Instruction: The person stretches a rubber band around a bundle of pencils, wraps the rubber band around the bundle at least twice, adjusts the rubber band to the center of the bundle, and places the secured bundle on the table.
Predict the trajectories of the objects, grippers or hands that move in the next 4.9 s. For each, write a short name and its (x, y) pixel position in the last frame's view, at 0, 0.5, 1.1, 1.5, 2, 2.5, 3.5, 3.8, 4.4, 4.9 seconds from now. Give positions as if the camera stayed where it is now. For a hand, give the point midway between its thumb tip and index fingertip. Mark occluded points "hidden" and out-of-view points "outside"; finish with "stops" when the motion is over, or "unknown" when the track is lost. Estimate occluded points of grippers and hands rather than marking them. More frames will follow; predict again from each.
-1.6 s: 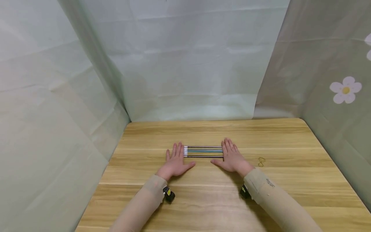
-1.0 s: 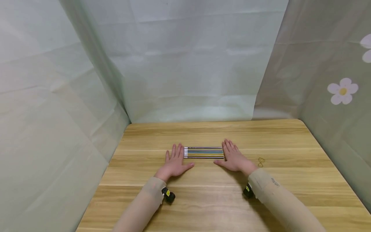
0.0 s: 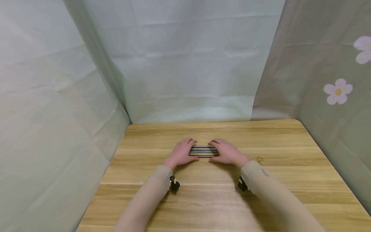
left hand: (192, 150) (192, 154) (192, 156) (192, 158) (191, 158) (191, 153) (197, 154) (196, 154) (190, 151) (189, 150)
right hand: (202, 152) (201, 154) (201, 156) (201, 157) (202, 158) (202, 155) (206, 153) (205, 153) (212, 147) (211, 146)

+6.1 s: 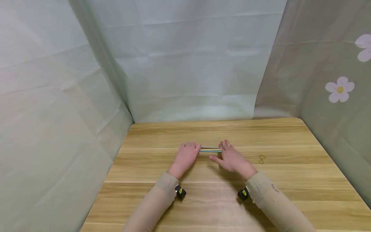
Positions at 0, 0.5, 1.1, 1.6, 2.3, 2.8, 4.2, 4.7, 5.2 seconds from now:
bundle of colored pencils: (202, 150) (201, 150) (200, 151) (201, 152) (200, 152) (192, 152) (183, 155) (183, 155) (188, 155)
yellow rubber band: (262, 159) (262, 159) (262, 159) (262, 159) (262, 159) (262, 159) (262, 159) (261, 156) (259, 151)
left hand: (191, 150) (190, 151) (189, 151) (189, 151) (188, 152) (183, 154) (175, 158) (175, 157) (180, 157)
right hand: (209, 151) (211, 150) (209, 152) (208, 154) (207, 153) (225, 149) (261, 159) (257, 154) (254, 150)

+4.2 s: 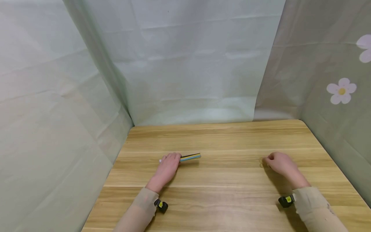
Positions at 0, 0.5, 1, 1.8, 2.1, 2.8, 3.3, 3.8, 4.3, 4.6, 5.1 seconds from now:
bundle of colored pencils: (183, 159) (183, 158) (187, 158) (207, 158) (208, 158) (208, 158) (204, 154) (205, 155) (205, 150) (190, 142) hidden
yellow rubber band: (262, 162) (262, 159) (259, 154) (237, 152) (231, 153) (225, 156) (221, 153) (216, 156) (208, 162) (214, 165) hidden
left hand: (174, 161) (174, 160) (179, 160) (199, 161) (199, 161) (198, 161) (195, 159) (198, 160) (199, 156) (186, 149) unknown
right hand: (262, 162) (258, 157) (255, 153) (234, 150) (229, 150) (220, 154) (214, 159) (210, 160) (203, 164) (209, 164) unknown

